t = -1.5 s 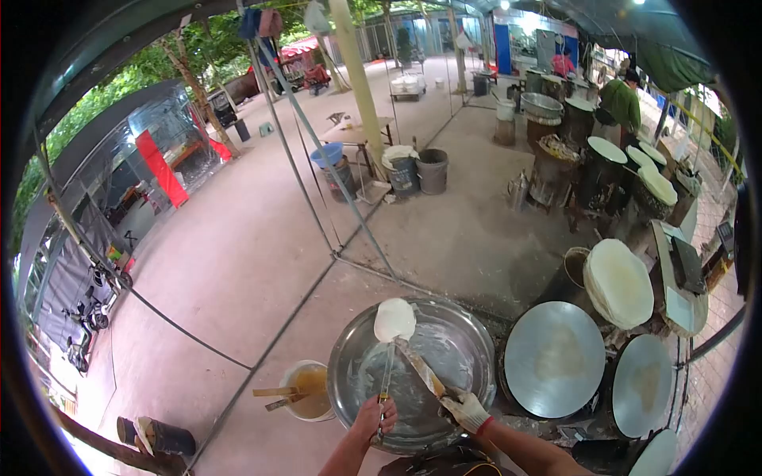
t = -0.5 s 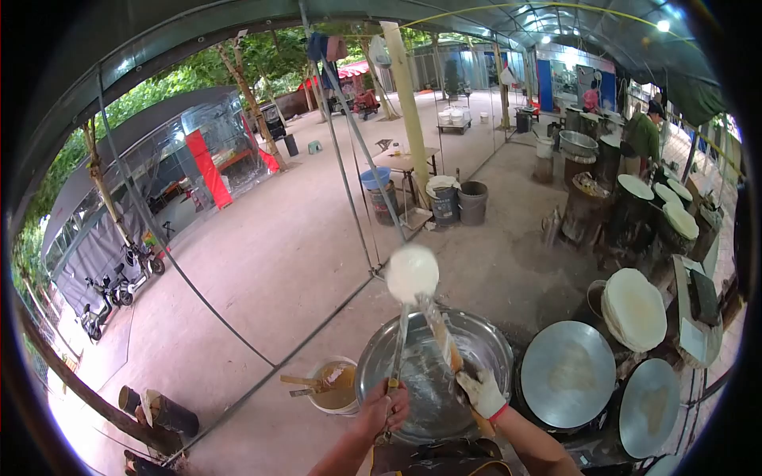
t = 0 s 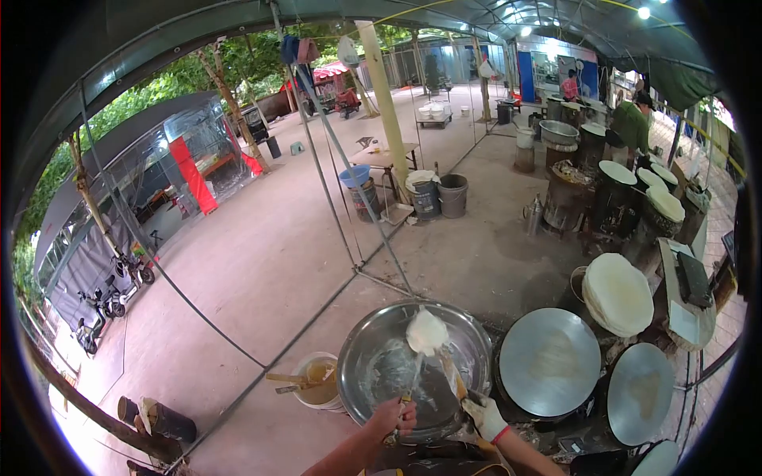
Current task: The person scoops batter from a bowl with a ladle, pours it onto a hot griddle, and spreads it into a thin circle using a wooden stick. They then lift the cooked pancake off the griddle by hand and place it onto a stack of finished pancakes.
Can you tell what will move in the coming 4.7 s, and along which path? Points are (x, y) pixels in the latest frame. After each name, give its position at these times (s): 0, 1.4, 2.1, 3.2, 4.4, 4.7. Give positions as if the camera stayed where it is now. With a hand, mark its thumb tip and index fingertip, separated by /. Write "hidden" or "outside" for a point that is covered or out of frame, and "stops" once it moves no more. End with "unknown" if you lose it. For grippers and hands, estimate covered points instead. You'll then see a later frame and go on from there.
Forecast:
long-handled metal ladle: (418, 367) hidden (678, 395) (659, 365) (630, 354) (636, 344)
flat wooden spreading stick: (456, 381) hidden (653, 447) (646, 417) (663, 406) (652, 394)
left hand: (414, 402)/(407, 409) outside (659, 418)/(659, 416) (638, 376)/(643, 367) (603, 366)/(614, 354) (614, 368)/(615, 365)

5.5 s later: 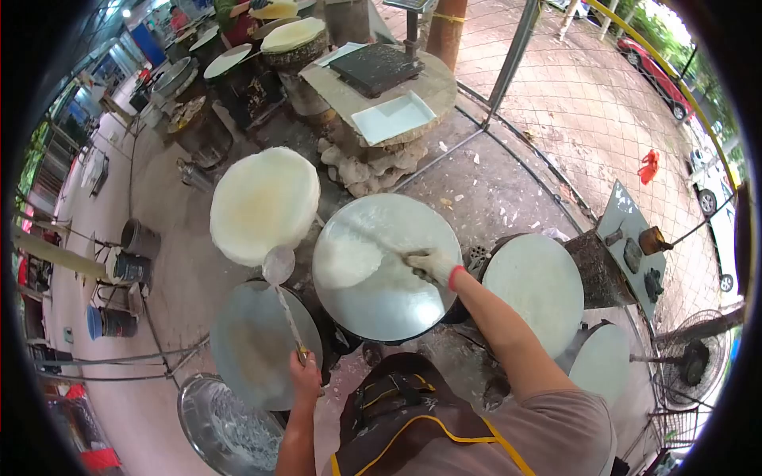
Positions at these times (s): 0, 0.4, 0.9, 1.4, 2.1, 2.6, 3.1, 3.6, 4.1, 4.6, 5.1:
long-handled metal ladle: (287, 307) (342, 345) (358, 355) (322, 373) (222, 413) (237, 419) (303, 432) (332, 425) (325, 420) (340, 411) (356, 383)
flat wooden spreading stick: (399, 256) (450, 248) (417, 299) (422, 331) (353, 355) (373, 357) (417, 357) (448, 338) (449, 334) (444, 304) (433, 315)
left hand: (312, 356)/(310, 356) (353, 398)/(344, 388) (364, 411)/(355, 401) (326, 414)/(318, 402) (247, 451)/(246, 444) (255, 456)/(256, 444) (316, 466)/(323, 458) (343, 463)/(352, 454) (339, 457)/(339, 445) (348, 454)/(348, 445) (370, 414)/(368, 416)
right hand: (410, 261)/(407, 265) (457, 258)/(454, 260) (432, 302)/(428, 302) (429, 358)/(424, 352) (348, 366)/(354, 360) (368, 373)/(374, 366) (426, 377)/(429, 372) (457, 363)/(459, 351) (445, 347)/(447, 335) (450, 315)/(449, 306) (442, 327)/(437, 320)

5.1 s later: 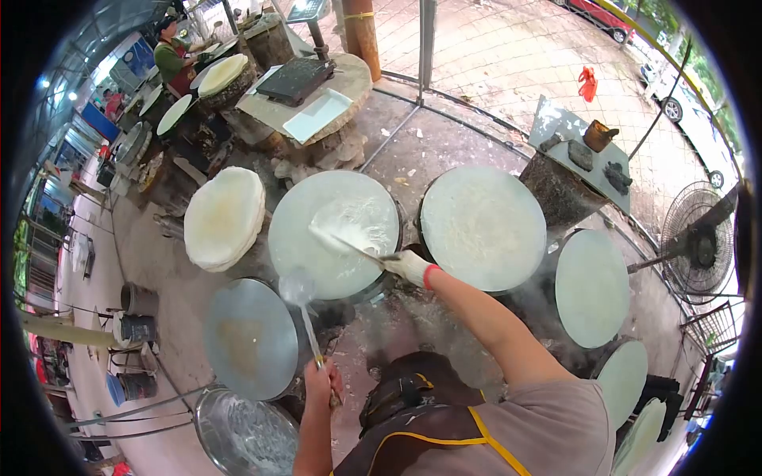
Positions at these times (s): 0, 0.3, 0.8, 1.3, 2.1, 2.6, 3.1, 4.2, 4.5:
long-handled metal ladle: (308, 330) (323, 289) (303, 306) (267, 398) (225, 330) (208, 340) (203, 358) (199, 404) (210, 435)
flat wooden spreading stick: (375, 258) (374, 297) (368, 284) (338, 324) (261, 334) (272, 333) (241, 342) (242, 322) (248, 327)
left hand: (331, 360)/(329, 363) (351, 315)/(348, 317) (320, 324)/(317, 339) (288, 420)/(292, 424) (238, 362)/(233, 356) (224, 375)/(210, 361) (214, 398)/(202, 381) (228, 428)/(222, 423) (239, 443)/(235, 440)
right hand: (386, 267)/(383, 263) (384, 305)/(380, 299) (378, 290)/(373, 281) (363, 334)/(357, 324) (269, 350)/(274, 339) (274, 344)/(278, 337) (248, 349)/(253, 343) (250, 330)/(251, 328) (245, 329)/(246, 329)

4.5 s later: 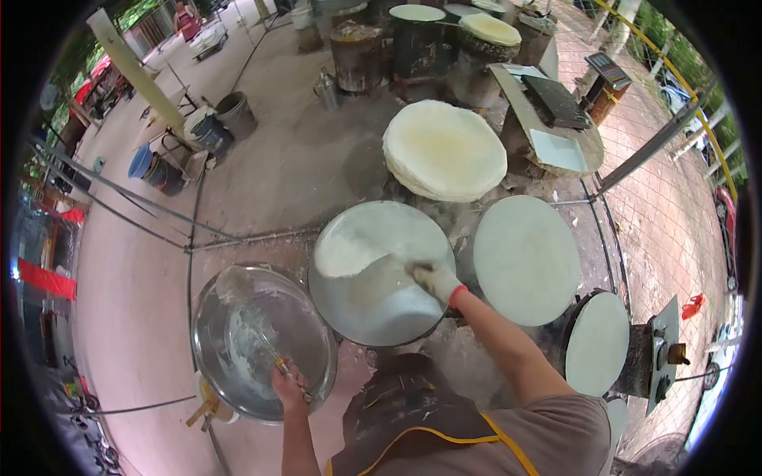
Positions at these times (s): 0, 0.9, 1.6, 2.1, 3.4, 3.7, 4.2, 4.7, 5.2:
long-handled metal ladle: (258, 333) (282, 388) (297, 400) (261, 406) (289, 422) (339, 428) (362, 426) (347, 410) (344, 395)
flat wooden spreading stick: (411, 269) (396, 255) (442, 287) (352, 375) (414, 358) (423, 351) (443, 340) (451, 296) (444, 316)
left hand: (292, 367)/(288, 360) (311, 410)/(305, 402) (327, 427)/(321, 418) (270, 436)/(275, 429) (293, 454)/(302, 450) (341, 458)/(350, 454) (367, 454)/(375, 449) (353, 448)/(355, 440) (343, 432)/(347, 424)
right hand: (409, 270)/(403, 268) (400, 261)/(399, 265) (444, 291)/(440, 293) (359, 390)/(356, 383) (408, 379)/(409, 373) (430, 377)/(431, 373) (453, 356)/(455, 351) (455, 312)/(459, 300) (440, 338)/(442, 328)

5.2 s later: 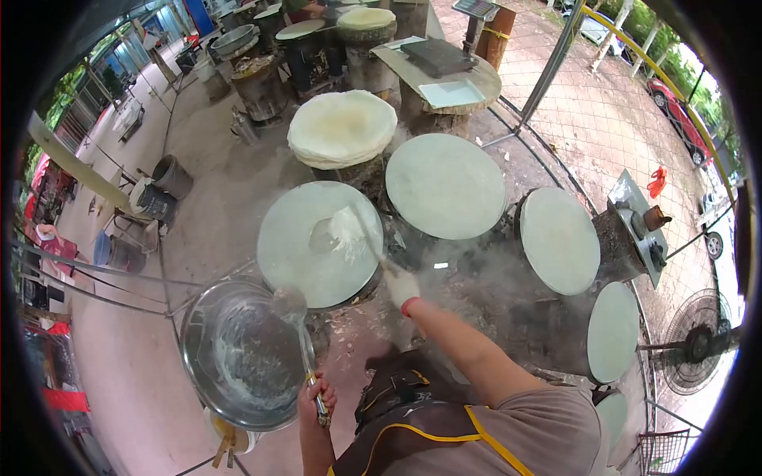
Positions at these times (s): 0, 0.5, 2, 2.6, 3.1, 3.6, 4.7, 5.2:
long-handled metal ladle: (304, 343) (326, 338) (281, 336) (263, 347) (268, 344) (402, 340) (594, 440) (598, 424)
flat wooden spreading stick: (377, 252) (363, 245) (333, 236) (322, 222) (329, 226) (536, 358) (583, 475) (579, 471)
left hand: (316, 382)/(318, 374) (344, 373)/(346, 367) (300, 366)/(301, 363) (284, 377)/(284, 374) (289, 382)/(289, 377) (386, 367)/(382, 376) (583, 447)/(580, 449) (587, 431)/(584, 432)
right hand: (381, 273)/(383, 266) (372, 253)/(371, 249) (339, 241)/(342, 241) (328, 225)/(331, 220) (330, 233)/(334, 226) (517, 382)/(519, 377) (580, 473)/(583, 474) (581, 465)/(579, 463)

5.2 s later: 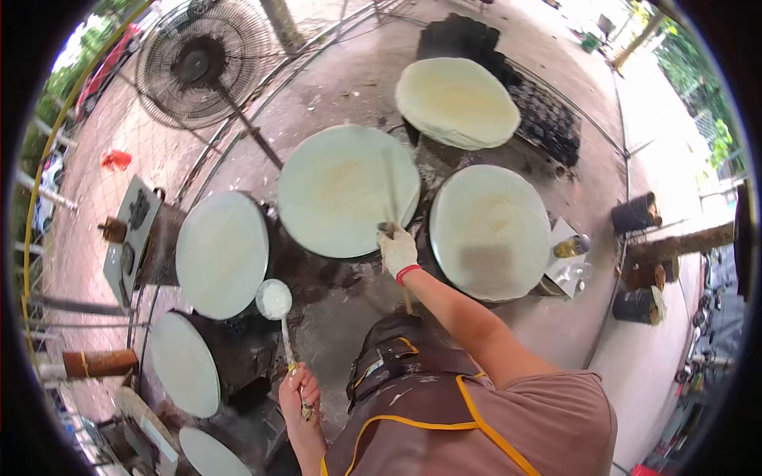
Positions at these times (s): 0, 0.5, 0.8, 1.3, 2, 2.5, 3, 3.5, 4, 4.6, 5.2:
long-handled metal ladle: (286, 337) (265, 378) (259, 382) (273, 330) (312, 270) (336, 261) (353, 285) (333, 307) (323, 291) (319, 294) (323, 301)
flat wooden spreading stick: (394, 220) (297, 242) (306, 206) (438, 12) (521, 123) (552, 158) (548, 277) (576, 211) (586, 46) (449, 111) (449, 183)
thin round pancake: (348, 190) (348, 190) (341, 187) (428, 87) (462, 97) (466, 98) (466, 98) (466, 98) (466, 98) hidden hidden
thin round pancake with browned streaks: (491, 232) (491, 232) (491, 232) (491, 232) (491, 232) (491, 232) (491, 232) (506, 222) (551, 109) (470, 91) (462, 96)
left hand: (296, 370)/(301, 365) (283, 405)/(287, 400) (277, 406)/(279, 401) (286, 358)/(291, 354) (322, 304)/(321, 317) (337, 294)/(347, 292) (347, 320)/(355, 319) (332, 344)/(339, 340) (331, 322)/(338, 319) (335, 324)/(337, 341) (339, 332)/(344, 327)
right hand: (380, 233)/(383, 226) (303, 248)/(305, 232) (306, 208)/(315, 206) (430, 22)/(437, 27) (512, 118)/(511, 119) (549, 172)/(547, 173) (542, 276)/(539, 279) (555, 225)/(554, 223) (581, 57)/(585, 59) (457, 113)/(458, 111) (436, 184)/(433, 183)

